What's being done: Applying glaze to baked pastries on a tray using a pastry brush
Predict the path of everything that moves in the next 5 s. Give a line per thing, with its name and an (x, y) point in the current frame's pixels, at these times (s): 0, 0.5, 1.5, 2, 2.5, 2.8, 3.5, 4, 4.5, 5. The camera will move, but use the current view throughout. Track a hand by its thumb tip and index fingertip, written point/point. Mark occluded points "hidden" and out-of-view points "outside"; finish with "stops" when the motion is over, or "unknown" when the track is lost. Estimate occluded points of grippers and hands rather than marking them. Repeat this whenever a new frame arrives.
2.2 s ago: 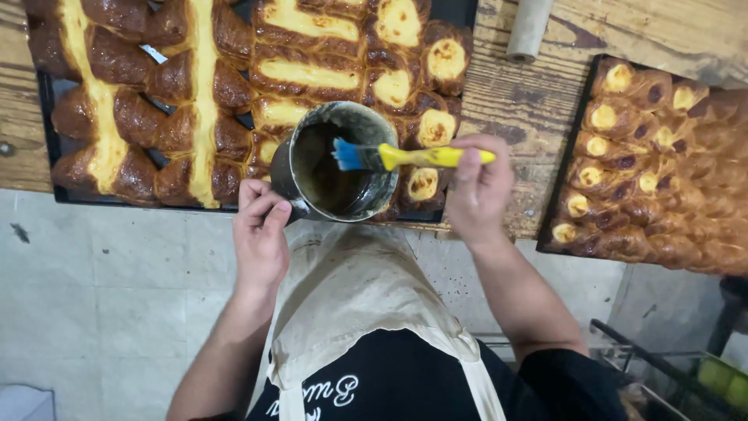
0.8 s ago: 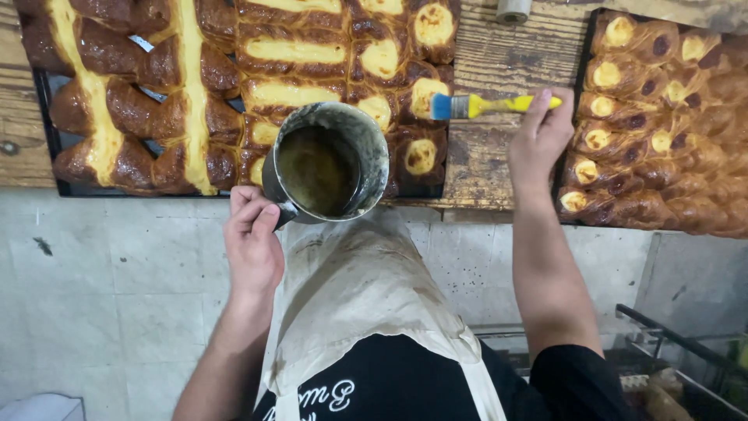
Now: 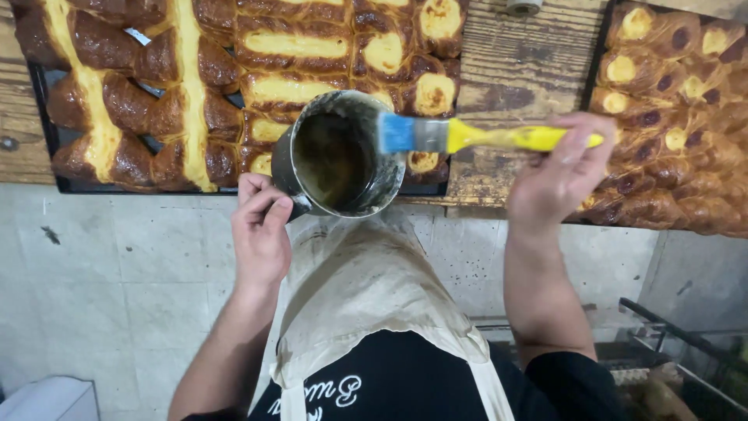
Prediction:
metal glaze pot with black handle: (342, 154) (368, 155) (349, 166) (347, 174) (352, 181) (345, 181) (350, 182) (326, 180) (322, 170) (316, 135)
yellow pastry brush with blue bristles: (482, 136) (476, 135) (486, 180) (466, 195) (453, 191) (508, 203) (480, 168) (469, 174) (518, 97) (520, 14)
left hand: (289, 198)/(292, 210) (310, 194)/(307, 208) (290, 208)/(286, 222) (287, 214)/(284, 228) (289, 222)/(285, 236) (284, 223)/(281, 237) (289, 220)/(287, 233) (267, 226)/(266, 241) (265, 216)/(264, 232) (253, 181)/(257, 202)
right hand: (584, 133)/(565, 129) (564, 124)/(537, 120) (541, 181)/(528, 181) (516, 205)/(506, 199) (493, 190)/(484, 186) (581, 217)/(560, 207) (567, 168)/(543, 161) (527, 167)/(514, 164) (587, 99)/(569, 95) outside/(574, 3)

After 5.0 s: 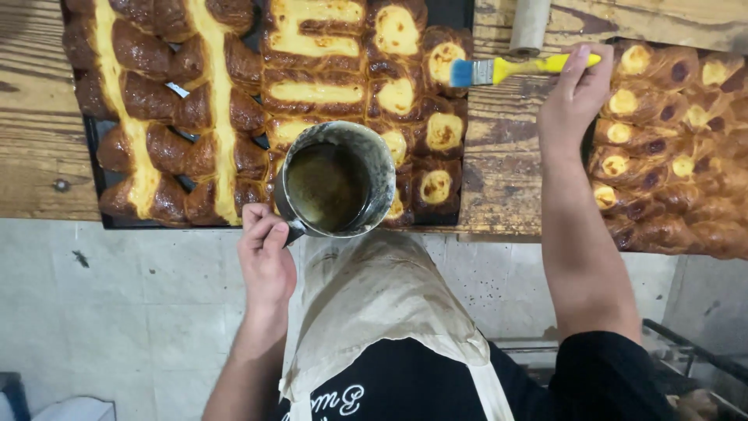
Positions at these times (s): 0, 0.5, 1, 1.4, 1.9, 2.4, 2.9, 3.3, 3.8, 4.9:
metal glaze pot with black handle: (337, 179) (344, 131) (346, 110) (337, 110) (336, 106) (359, 105) (357, 113) (350, 120) (338, 136) (361, 136)
yellow pastry brush with blue bristles: (520, 68) (389, 115) (499, 6) (477, 6) (528, 42) (405, 97) (504, 84) (520, 38) (515, 115) (494, 107)
left hand: (281, 222)/(284, 240) (296, 167)/(298, 182) (296, 146)/(300, 162) (286, 149)/(290, 164) (282, 144)/(286, 159) (304, 141)/(301, 157) (301, 150)/(299, 166) (295, 155)/(299, 172) (283, 177)/(281, 191) (305, 172)/(302, 185)
right hand: (586, 51)/(570, 58) (431, 93)/(421, 93) outside outside (596, 17)/(578, 32) (462, 72)/(445, 77) (572, 77)/(552, 80) (586, 35)/(571, 37) (574, 115)/(560, 120) (556, 102)/(538, 105)

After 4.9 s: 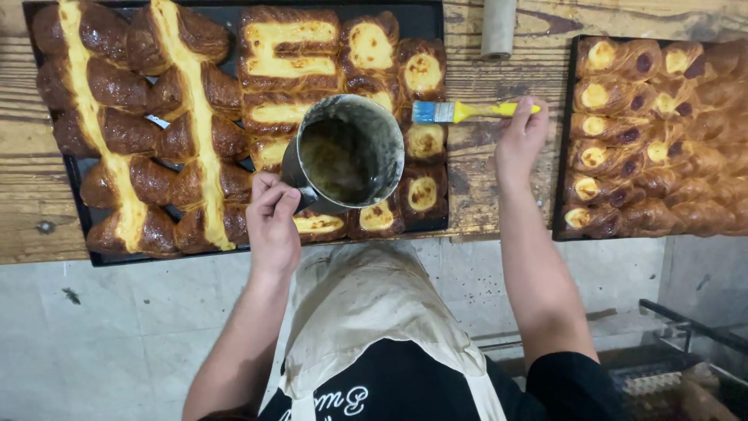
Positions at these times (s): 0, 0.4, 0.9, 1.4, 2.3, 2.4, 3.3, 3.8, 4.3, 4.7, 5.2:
metal glaze pot with black handle: (346, 152) (343, 158) (338, 165) (352, 187) (272, 233) (275, 232) (278, 220) (252, 190) (253, 165) (271, 115) (276, 85)
yellow pastry brush with blue bristles: (473, 111) (491, 120) (507, 175) (401, 177) (407, 202) (390, 216) (408, 115) (434, 100) (396, 12) (312, 82) outside
left hand: (294, 193)/(293, 206) (291, 200)/(290, 212) (286, 208)/(285, 221) (305, 225)/(301, 239) (231, 294)/(239, 308) (233, 292)/(240, 307) (232, 277)/(240, 292) (208, 248)/(220, 264) (206, 218)/(220, 235) (222, 167)/(225, 184) (228, 135)/(232, 155)
right hand: (532, 102)/(515, 106) (543, 114)/(533, 117) (569, 178)/(553, 177) (458, 163)/(442, 162) (457, 189)/(446, 189) (437, 203)/(426, 202) (449, 92)/(442, 95) (476, 67)/(471, 76) outside (353, 38)/(342, 48) outside

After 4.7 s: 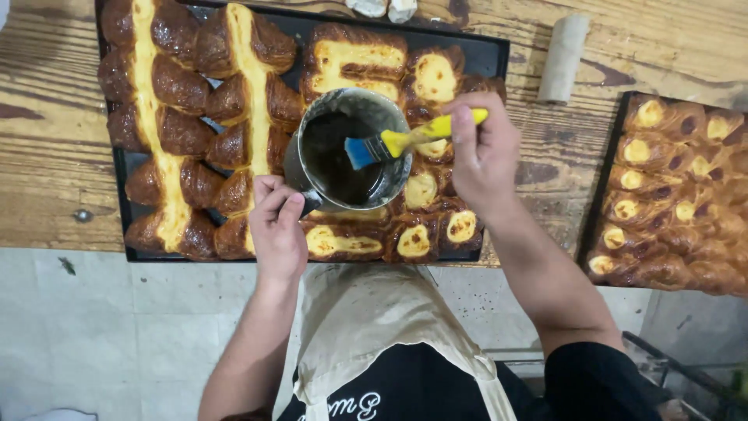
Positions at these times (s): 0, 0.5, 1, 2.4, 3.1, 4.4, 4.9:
metal glaze pot with black handle: (351, 151) (361, 123) (354, 131) (347, 233) (257, 343) (92, 276) (83, 244)
yellow pastry brush with blue bristles: (413, 137) (540, 52) (483, 38) (422, 256) (295, 366) (239, 111) (224, 72)
left hand: (298, 197)/(296, 212) (308, 166)/(308, 185) (296, 176)/(298, 194) (291, 275)/(293, 288) (222, 396)/(233, 403) (39, 328)/(56, 341) (30, 308)/(46, 318)
right hand: (466, 105)/(448, 109) (618, 44)/(595, 46) (539, 18)/(527, 21) (494, 254)/(472, 248) (314, 356)/(305, 351) (284, 92)/(278, 95) (236, 28)/(248, 38)

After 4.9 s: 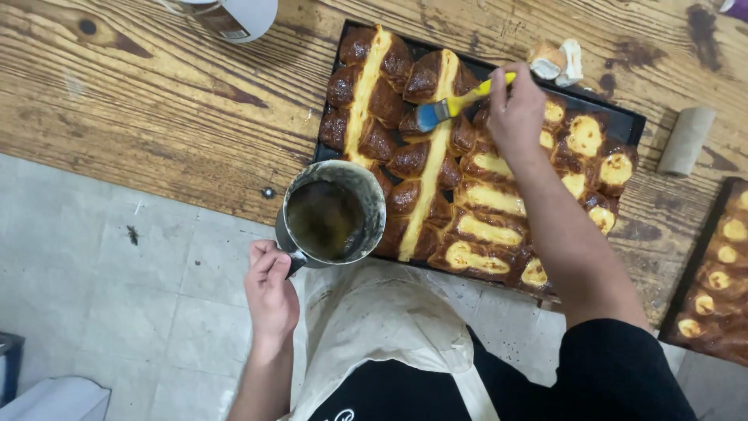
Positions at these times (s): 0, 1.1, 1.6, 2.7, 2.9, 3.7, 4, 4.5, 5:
metal glaze pot with black handle: (332, 213) (322, 188) (323, 200) (305, 280) (310, 289) (307, 284) (304, 277) (298, 264) (284, 251)
yellow pastry brush with blue bristles: (464, 99) (479, 122) (480, 175) (447, 286) (387, 305) (433, 191) (403, 211) (409, 157) (399, 191)
left hand: (285, 257)/(292, 268) (273, 231)/(278, 247) (272, 243)/(276, 262) (254, 324)/(257, 337) (261, 326)/(263, 339) (258, 320)/(261, 337) (256, 316)/(262, 329) (250, 310)/(255, 322) (242, 297)/(248, 309)
right hand: (499, 70)/(496, 78) (483, 142)/(492, 133) (498, 186)/(505, 202) (486, 313)/(480, 295) (445, 318)/(430, 299) (467, 173)/(464, 172) (414, 193)/(419, 188) (434, 152)/(431, 143) (412, 205)/(417, 201)

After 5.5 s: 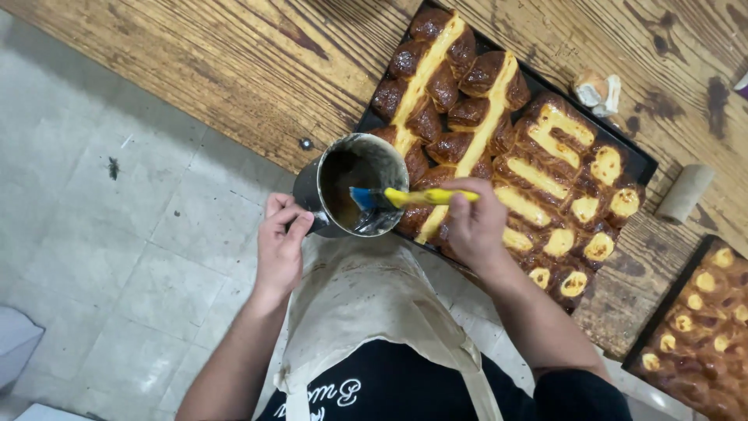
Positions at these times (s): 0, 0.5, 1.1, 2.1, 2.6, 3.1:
metal glaze pot with black handle: (356, 185) (368, 174) (353, 160) (329, 170) (311, 179) (321, 195)
yellow pastry brush with blue bristles: (411, 198) (489, 118) (456, 135) (440, 23) (398, 145) (357, 188)
left hand: (310, 217)/(308, 229) (319, 204)/(316, 218) (304, 201)/(306, 218) (283, 215)/(290, 230) (266, 228)/(270, 246) (276, 232)/(279, 243)
right hand: (463, 194)/(447, 186) (560, 107)/(542, 99) (506, 100)/(503, 96) outside (417, 152)/(416, 143) (392, 174)/(384, 170)

